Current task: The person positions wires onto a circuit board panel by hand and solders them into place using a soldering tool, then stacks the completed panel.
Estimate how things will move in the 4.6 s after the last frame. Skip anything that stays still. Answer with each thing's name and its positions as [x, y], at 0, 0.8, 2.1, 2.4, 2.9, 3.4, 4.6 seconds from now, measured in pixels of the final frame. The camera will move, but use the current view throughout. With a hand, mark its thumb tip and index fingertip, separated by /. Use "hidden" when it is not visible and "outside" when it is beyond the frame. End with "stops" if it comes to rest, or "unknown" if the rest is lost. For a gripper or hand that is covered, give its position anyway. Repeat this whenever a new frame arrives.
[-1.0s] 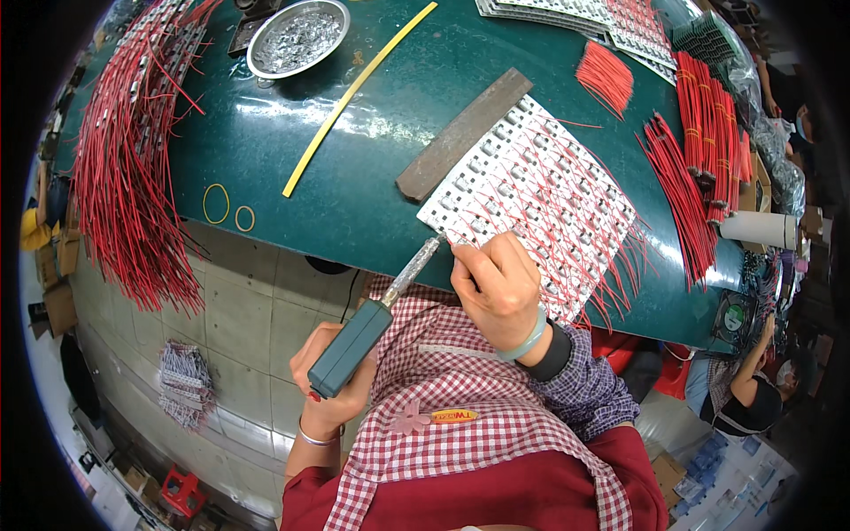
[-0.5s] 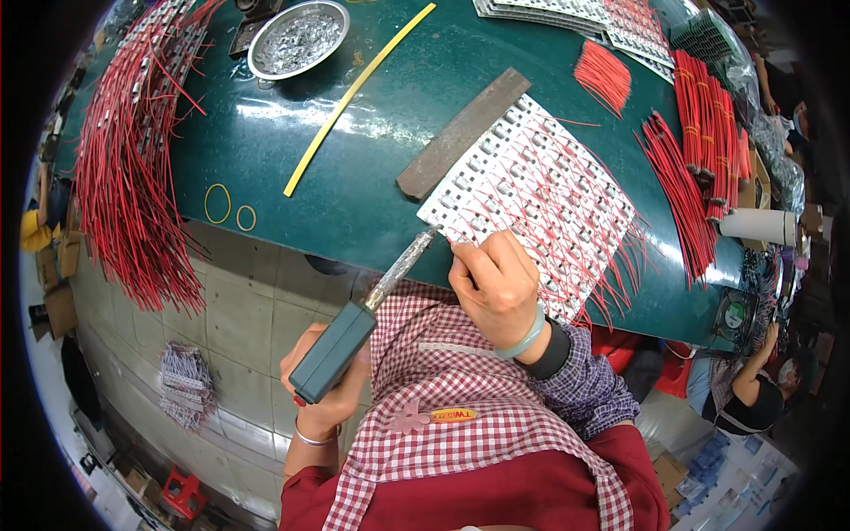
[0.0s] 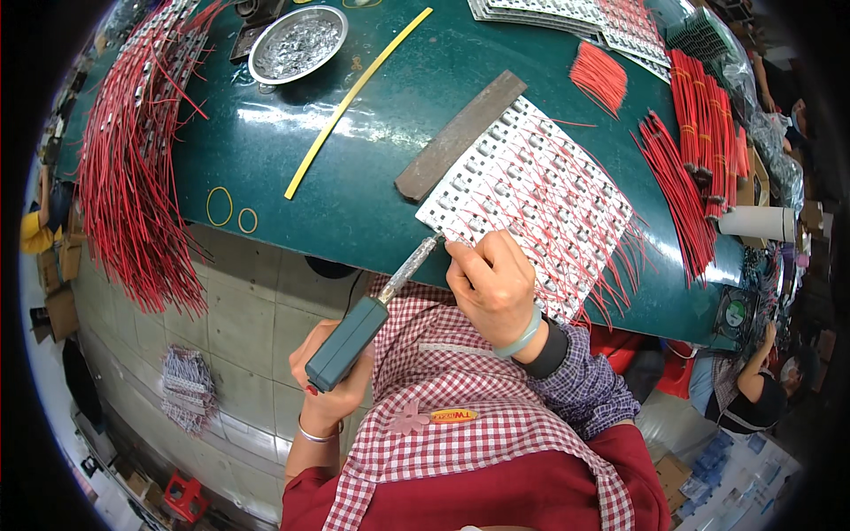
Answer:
teal soldering gun: [361, 325] [217, 333] [399, 196] [357, 156] [327, 151] [287, 177] [353, 151]
white circuit board panel with red wires: [531, 206] [542, 206] [526, 236] [565, 222] [663, 5] [635, 12] [635, 12]
bare white circuit board panel: [538, 7] [538, 7] [538, 7] [538, 7] [538, 7] [538, 7] outside
left hand: [364, 347]/[358, 333] [246, 363]/[212, 342] [404, 221]/[402, 192] [381, 163]/[386, 144] [345, 174]/[348, 155] [305, 200]/[308, 179] [390, 161]/[384, 143]
right hand: [461, 261]/[456, 247] [464, 257]/[457, 244] [523, 184]/[535, 143] [571, 188]/[561, 157] [677, 40]/[673, 36] outside [614, 27]/[606, 15]

